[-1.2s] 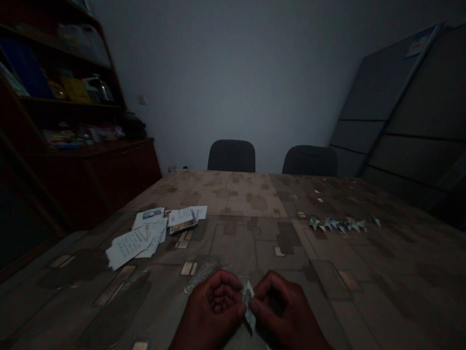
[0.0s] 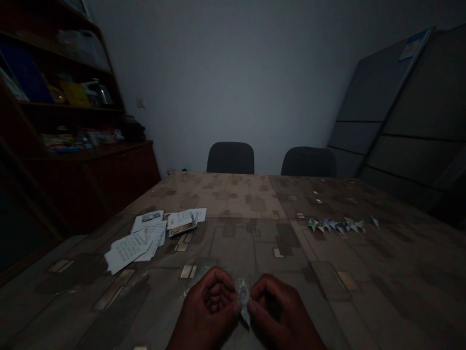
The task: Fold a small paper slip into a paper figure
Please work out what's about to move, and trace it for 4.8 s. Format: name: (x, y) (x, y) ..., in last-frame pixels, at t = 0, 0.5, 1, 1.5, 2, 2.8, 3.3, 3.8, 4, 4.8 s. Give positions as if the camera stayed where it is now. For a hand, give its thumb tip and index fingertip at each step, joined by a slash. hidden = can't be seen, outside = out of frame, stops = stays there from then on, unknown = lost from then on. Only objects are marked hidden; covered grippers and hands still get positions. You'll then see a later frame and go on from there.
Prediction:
small white folded paper crane: (244, 302) (248, 293) (245, 294) (243, 302) (247, 292) stops
left hand: (241, 302)/(231, 296) (243, 296)/(236, 303) (247, 300)/(244, 294) (244, 292)/(235, 299) (243, 304)/(243, 302) (247, 307)/(237, 307) (243, 302)/(230, 310) (239, 304)/(230, 303) (243, 300)/(234, 292) (243, 301)/(240, 323)
right hand: (251, 306)/(252, 307) (257, 294)/(258, 304) (254, 302)/(246, 307) (256, 308)/(244, 311) (256, 303)/(255, 310) (253, 302)/(257, 308) (251, 306)/(251, 307) (251, 298)/(254, 311) (251, 295)/(259, 308) (255, 295)/(252, 292)

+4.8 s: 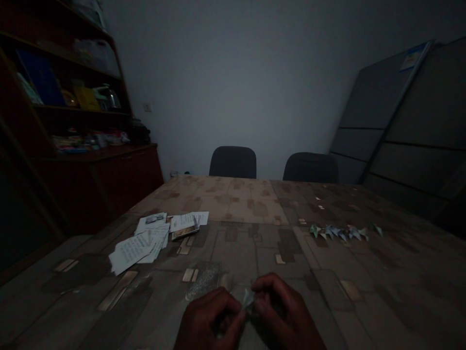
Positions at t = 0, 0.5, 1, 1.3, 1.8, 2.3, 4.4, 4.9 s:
small white folded paper crane: (248, 300) (253, 305) (255, 306) (252, 310) (265, 322) (276, 335) (254, 321) (253, 318)
left hand: (245, 308)/(242, 330) (250, 313)/(244, 329) (250, 306)/(254, 297) (250, 314)/(244, 305) (244, 311)/(250, 317) (257, 340)/(279, 333) (256, 306)/(246, 318) (253, 302)/(245, 316)
right hand: (257, 302)/(254, 298) (255, 307)/(254, 311) (257, 304)/(254, 310) (258, 302)/(252, 297) (271, 277)/(268, 278) (283, 272)/(277, 272) (260, 314)/(257, 317) (256, 310)/(258, 317)

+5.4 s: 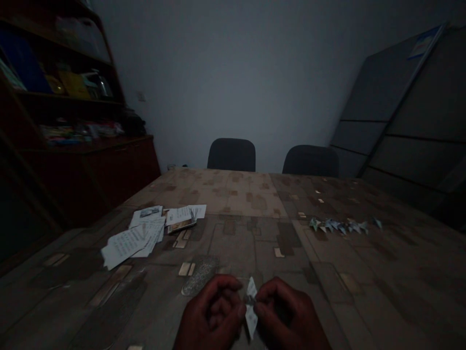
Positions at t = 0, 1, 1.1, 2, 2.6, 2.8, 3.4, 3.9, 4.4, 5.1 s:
small white folded paper crane: (251, 307) (252, 319) (253, 321) (256, 325) (252, 325) (251, 325) (248, 323) (251, 324) (252, 327) (251, 329)
left hand: (249, 304)/(240, 295) (253, 300)/(247, 296) (254, 306)/(249, 300) (248, 318)/(244, 313) (254, 312)/(242, 315) (252, 311)/(244, 310) (251, 307)/(242, 307) (254, 309)/(242, 311) (249, 309)/(244, 309) (251, 300)/(244, 309)
right hand: (257, 307)/(258, 312) (253, 308)/(255, 313) (252, 311)/(255, 314) (255, 304)/(257, 316) (247, 312)/(255, 316) (245, 313)/(255, 315) (248, 308)/(255, 314) (250, 308)/(254, 313) (253, 313)/(253, 314) (255, 315)/(251, 316)

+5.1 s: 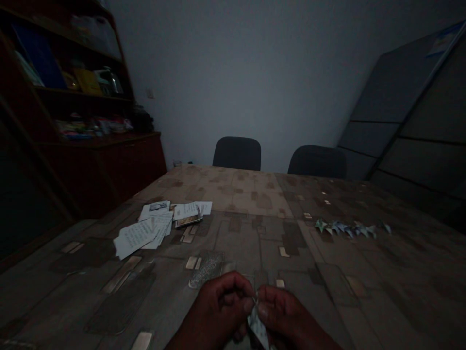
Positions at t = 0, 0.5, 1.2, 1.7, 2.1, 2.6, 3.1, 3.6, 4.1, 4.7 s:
small white folded paper crane: (256, 324) (256, 325) (253, 327) (253, 329) (253, 327) (254, 327) (255, 328) (254, 329) (253, 328) (258, 336)
left hand: (256, 296)/(249, 304) (259, 300)/(249, 305) (250, 305)/(246, 308) (246, 308)/(252, 313) (248, 307)/(246, 309) (258, 294)/(248, 309) (253, 291)/(249, 314) (258, 304)/(249, 311) (257, 294)/(248, 312) (255, 323)/(252, 324)
right hand: (261, 311)/(255, 312) (258, 312)/(254, 314) (250, 314)/(256, 316) (255, 322)/(258, 318) (252, 318)/(258, 319) (254, 319)/(259, 319) (259, 328)/(256, 322) (255, 323)/(257, 319) (256, 326)/(254, 323) (262, 323)/(257, 324)

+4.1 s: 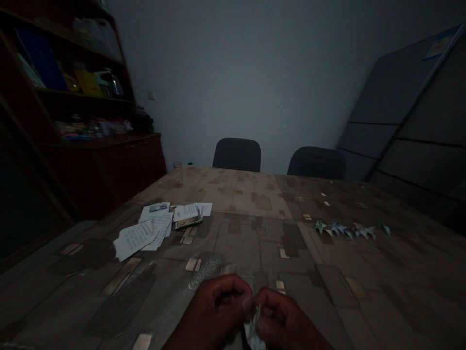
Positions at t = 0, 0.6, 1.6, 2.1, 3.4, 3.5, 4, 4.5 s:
left hand: (257, 296)/(248, 314) (255, 325)/(252, 326) (256, 317)/(251, 316) (251, 312)/(245, 317) (252, 312)/(248, 319) (255, 314)/(248, 319) (253, 311)/(246, 318) (249, 308)/(246, 320)
right hand: (256, 328)/(254, 325) (261, 325)/(257, 326) (259, 309)/(261, 314) (258, 312)/(261, 317) (252, 316)/(260, 318) (253, 317)/(261, 319) (254, 321)/(257, 326) (249, 317)/(258, 323)

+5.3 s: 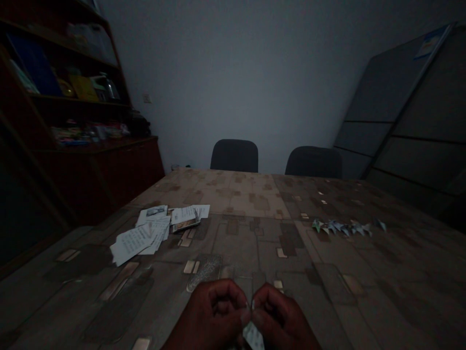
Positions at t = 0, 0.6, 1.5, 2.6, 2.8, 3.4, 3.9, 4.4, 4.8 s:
left hand: (255, 312)/(244, 317) (254, 315)/(245, 316) (250, 314)/(243, 315) (253, 311)/(248, 313) (250, 313)/(245, 316) (254, 314)/(243, 316) (254, 313)/(244, 311) (248, 286)/(244, 299) (248, 313)/(254, 313)

